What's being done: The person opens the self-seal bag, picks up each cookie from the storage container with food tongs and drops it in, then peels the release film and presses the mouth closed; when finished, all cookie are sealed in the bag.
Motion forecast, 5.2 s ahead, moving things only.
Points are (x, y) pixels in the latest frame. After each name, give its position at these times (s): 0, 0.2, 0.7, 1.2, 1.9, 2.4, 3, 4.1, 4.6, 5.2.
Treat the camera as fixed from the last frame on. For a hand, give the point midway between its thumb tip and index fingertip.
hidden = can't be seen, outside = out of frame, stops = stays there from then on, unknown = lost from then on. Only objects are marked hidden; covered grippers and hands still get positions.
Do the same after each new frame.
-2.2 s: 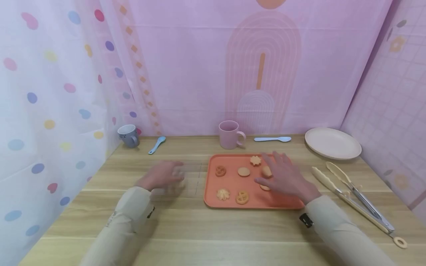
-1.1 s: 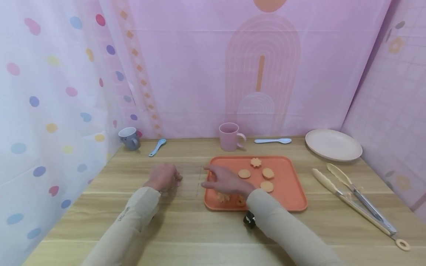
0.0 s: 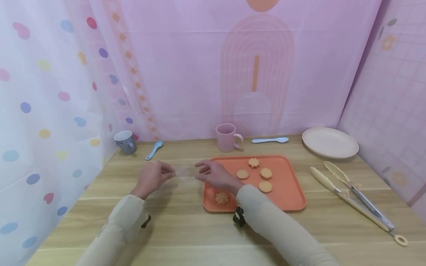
clear plastic self-seal bag: (181, 177) (180, 175) (177, 179) (173, 181) (166, 184) (167, 186) (168, 186) (173, 178) stops
right hand: (186, 170) (186, 170) (179, 174) (178, 165) (174, 169) (172, 169) (175, 166) (196, 163) (259, 169) (322, 175)

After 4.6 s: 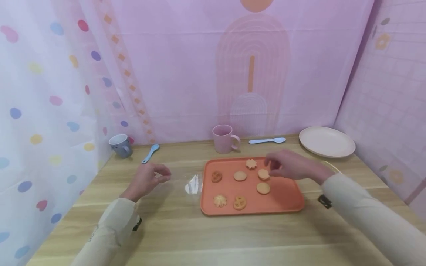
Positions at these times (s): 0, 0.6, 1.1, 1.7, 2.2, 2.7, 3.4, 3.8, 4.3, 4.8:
cream and steel food tongs: (335, 169) (335, 169) (347, 190) (333, 171) (303, 169) (294, 170) (290, 169) (272, 167) (232, 171) (214, 173)
plain round cookie: (264, 174) (264, 174) (264, 174) (264, 174) (264, 174) (264, 174) (263, 173) (243, 171) (203, 176) (188, 180)
right hand: (256, 170) (320, 175) (336, 194) (324, 168) (296, 174) (283, 171) (280, 174) (261, 171) (223, 174) (204, 175)

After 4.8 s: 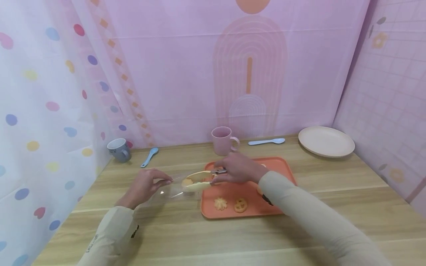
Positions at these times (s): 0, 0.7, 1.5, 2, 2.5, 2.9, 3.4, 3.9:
cream and steel food tongs: (214, 177) (199, 181) (199, 178) (225, 170) (262, 171) (268, 172) (261, 171) (235, 176)
plain round cookie: (188, 183) (172, 187) (176, 194) stops
plain round cookie: (240, 178) (240, 178) (240, 178) (240, 178) (240, 178) (240, 178) (234, 176) (204, 182)
left hand: (162, 181) (157, 179) (156, 181) (155, 181) (151, 181) (154, 182) (157, 183) (158, 180)
right hand: (204, 179) (191, 182) (193, 178) (217, 171) (248, 171) (256, 172) (250, 171) (224, 177)

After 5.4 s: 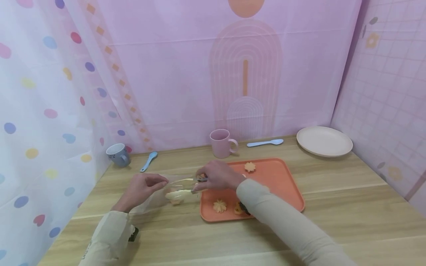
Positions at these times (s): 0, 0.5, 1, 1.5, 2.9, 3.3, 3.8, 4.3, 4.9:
cream and steel food tongs: (196, 185) (193, 185) (201, 182) (226, 181) (238, 177) (236, 174) (218, 179) (206, 182) (198, 183)
brown pretzel-shaped cookie: (215, 182) (215, 182) (215, 182) (215, 182) (215, 182) (210, 177) (192, 185) (181, 187) (172, 186)
right hand: (189, 187) (183, 186) (192, 183) (216, 182) (229, 179) (228, 176) (209, 181) (195, 183) (189, 184)

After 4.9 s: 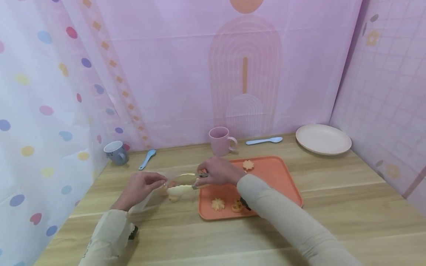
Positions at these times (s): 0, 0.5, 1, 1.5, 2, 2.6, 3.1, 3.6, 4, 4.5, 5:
cream and steel food tongs: (197, 182) (195, 182) (213, 182) (242, 194) (247, 196) (236, 187) (217, 180) (204, 180) (202, 181) (197, 181) (205, 178)
pale swirled flower cookie: (218, 204) (218, 204) (218, 204) (218, 204) (218, 204) (208, 194) (190, 183) (177, 184) (174, 186) (170, 184) (171, 188)
right hand: (188, 183) (187, 183) (204, 184) (233, 194) (237, 198) (229, 190) (209, 182) (194, 181) (194, 182) (188, 181) (196, 179)

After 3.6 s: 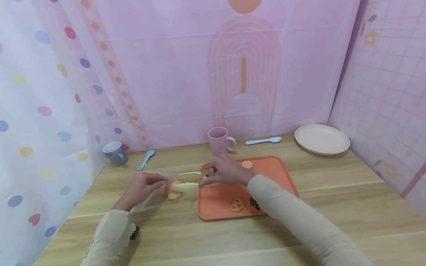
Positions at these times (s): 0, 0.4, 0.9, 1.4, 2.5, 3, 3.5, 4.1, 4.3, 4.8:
cream and steel food tongs: (203, 180) (201, 181) (196, 181) (204, 178) (269, 194) (267, 195) (251, 187) (227, 178) (221, 180) (207, 179)
golden pretzel-shaped cookie: (236, 205) (236, 205) (236, 205) (236, 205) (236, 205) (233, 205) (220, 195) (198, 184) (193, 186) (179, 183)
right hand: (193, 180) (193, 182) (187, 181) (195, 179) (257, 195) (255, 196) (243, 189) (220, 181) (212, 182) (198, 180)

